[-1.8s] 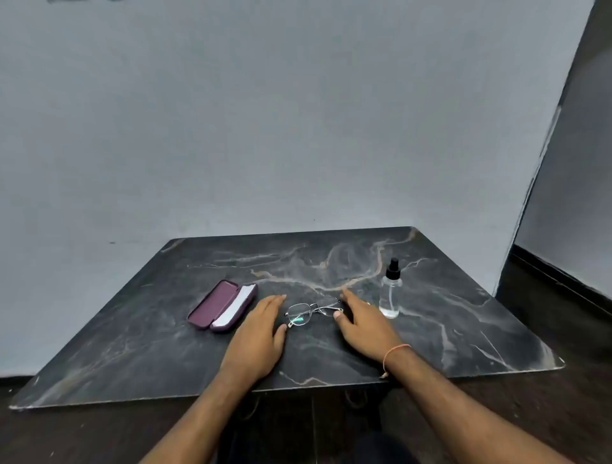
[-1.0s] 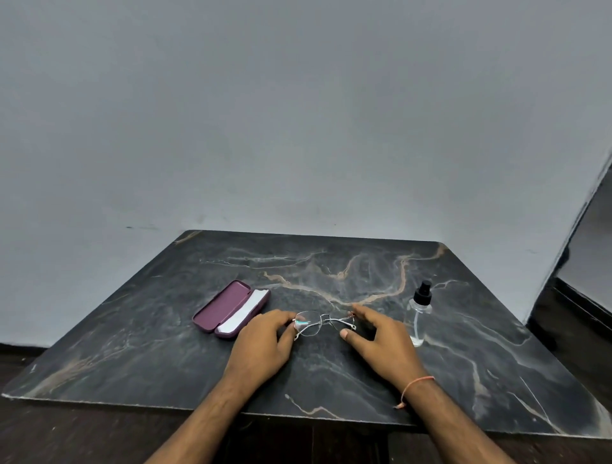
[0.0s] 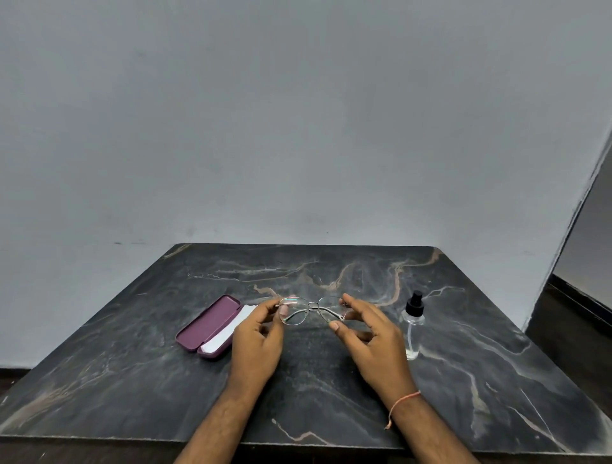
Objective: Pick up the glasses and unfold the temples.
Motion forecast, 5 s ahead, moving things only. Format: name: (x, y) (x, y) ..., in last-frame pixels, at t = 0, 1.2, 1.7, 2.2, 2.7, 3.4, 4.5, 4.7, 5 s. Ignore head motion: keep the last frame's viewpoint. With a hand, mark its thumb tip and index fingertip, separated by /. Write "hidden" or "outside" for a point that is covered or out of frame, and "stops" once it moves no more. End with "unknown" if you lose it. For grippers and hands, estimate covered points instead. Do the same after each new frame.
metal-framed glasses: (313, 310) (310, 317) (310, 315) (312, 312) (319, 316) (321, 334) (319, 352) stops
left hand: (283, 310)/(289, 300) (277, 307)/(287, 301) (280, 306)/(284, 291) (275, 309)/(287, 290) (281, 314)/(294, 301) (282, 337)/(296, 329) (270, 347)/(293, 341) (265, 347)/(290, 340) (259, 347)/(281, 328)
right hand: (335, 326)/(343, 296) (342, 323)/(339, 308) (348, 320)/(345, 305) (352, 318)/(349, 302) (357, 316)/(353, 306) (356, 333)/(351, 323) (362, 353)/(354, 328) (375, 345)/(372, 325) (399, 331)/(431, 294)

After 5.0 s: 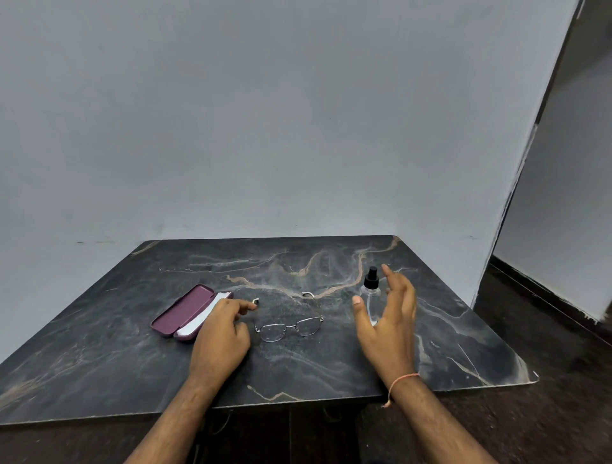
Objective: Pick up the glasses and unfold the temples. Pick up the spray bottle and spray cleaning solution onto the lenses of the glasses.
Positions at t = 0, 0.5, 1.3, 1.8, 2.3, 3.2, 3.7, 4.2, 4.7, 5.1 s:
metal-framed glasses: (290, 326) (290, 326) (295, 329) (298, 325) (293, 295) (293, 292) (295, 290) (295, 286) (292, 278) (288, 284)
clear spray bottle with black nozzle: (370, 297) (370, 297) (398, 307) (367, 312) (306, 308) (330, 304) (334, 304) (337, 302) (341, 308) (341, 305)
left hand: (234, 327)/(254, 309) (252, 319)/(264, 310) (265, 336)/(276, 335) (269, 326)/(275, 327) (272, 294)/(278, 292) (267, 293)/(272, 288) (264, 293)/(269, 288) (262, 291)/(267, 286) (258, 288)/(264, 282) (268, 282)/(274, 285)
right hand: (357, 301)/(382, 267) (358, 302)/(386, 264) (402, 291)/(386, 273) (365, 291)/(372, 262) (297, 311)/(295, 274) (320, 300)/(327, 266) (323, 301)/(326, 274) (325, 297)/(331, 267) (339, 288)/(350, 265) (317, 293)/(327, 290)

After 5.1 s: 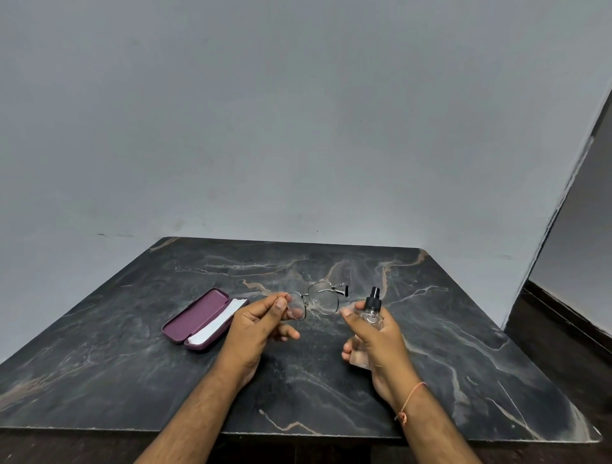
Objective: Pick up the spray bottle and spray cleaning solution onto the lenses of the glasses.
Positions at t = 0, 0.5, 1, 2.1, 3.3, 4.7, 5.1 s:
metal-framed glasses: (310, 298) (325, 323) (316, 338) (317, 315) (296, 309) (299, 316) (306, 315)
clear spray bottle with black nozzle: (367, 327) (365, 317) (365, 289) (362, 283) (317, 349) (310, 339) (354, 330)
left hand: (289, 296)/(294, 299) (298, 317)/(311, 320) (294, 314)/(305, 301) (298, 314)/(299, 315) (267, 296)/(269, 291) (278, 302)/(282, 296) (275, 300)/(278, 292)
right hand: (341, 312)/(351, 308) (332, 299)/(342, 293) (336, 274)/(348, 270) (358, 273)/(369, 265) (332, 334)/(328, 312) (302, 343)/(302, 311) (347, 331)/(351, 299)

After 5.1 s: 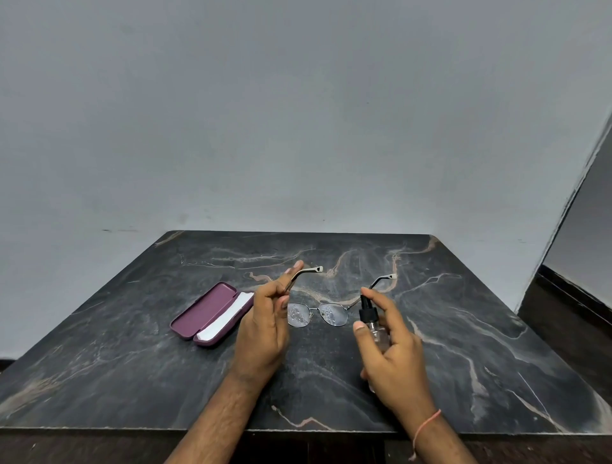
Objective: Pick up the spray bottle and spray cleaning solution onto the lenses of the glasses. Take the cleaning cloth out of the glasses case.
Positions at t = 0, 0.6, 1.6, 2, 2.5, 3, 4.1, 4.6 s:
clear spray bottle with black nozzle: (376, 335) (370, 337) (406, 321) (432, 307) (432, 312) stops
left hand: (284, 294)/(286, 286) (278, 294)/(278, 287) (279, 290)/(279, 286) (281, 292)/(279, 284) (283, 292)/(282, 289) (295, 301)/(298, 286) (285, 330)/(291, 327) (275, 342)/(295, 331)
right hand: (359, 325)/(363, 292) (351, 330)/(352, 295) (402, 304)/(397, 304) (419, 294)/(431, 281) (433, 275)/(426, 292) (365, 306)/(369, 324) (365, 335)/(368, 353) (364, 342)/(368, 359)

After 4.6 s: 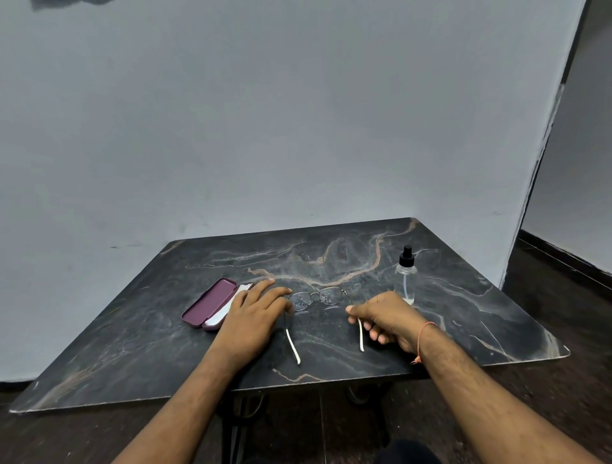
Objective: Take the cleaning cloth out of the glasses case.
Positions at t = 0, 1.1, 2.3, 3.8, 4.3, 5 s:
metal-framed glasses: (317, 297) (307, 319) stops
white cleaning cloth: (223, 309) (223, 309) (223, 300) (312, 298) (315, 293) (306, 306)
left hand: (273, 321)/(288, 309) (224, 318)/(217, 299) (230, 317)/(216, 292) (305, 292)/(306, 289) (304, 284)/(304, 283) (283, 293)/(284, 290)
right hand: (348, 311)/(352, 325) (252, 285)/(259, 292) (232, 287)/(234, 287) (307, 290)/(308, 281) (315, 298)/(313, 283) (304, 302)/(307, 299)

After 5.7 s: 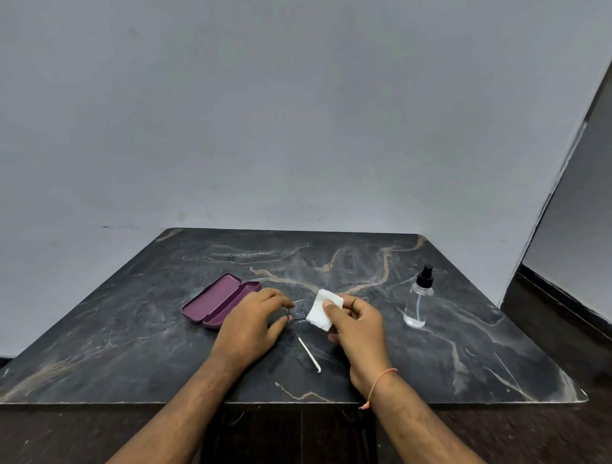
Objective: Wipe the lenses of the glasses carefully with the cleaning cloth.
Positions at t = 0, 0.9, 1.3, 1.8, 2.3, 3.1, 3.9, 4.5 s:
metal-framed glasses: (308, 316) (314, 313) (321, 319) (319, 313) (318, 313) (318, 310) stops
white cleaning cloth: (324, 309) (326, 302) (312, 315) (310, 313) (308, 311) (303, 318) (307, 320) (304, 315)
left hand: (287, 318)/(293, 304) (294, 319)/(296, 315) (294, 323)/(296, 319) stops
right hand: (327, 304)/(327, 304) (326, 307)/(326, 301) (312, 319)/(311, 319) (312, 319)/(310, 320) (309, 316)/(305, 313) (308, 328)/(296, 315) (313, 328)/(310, 326) (308, 320)/(303, 313)

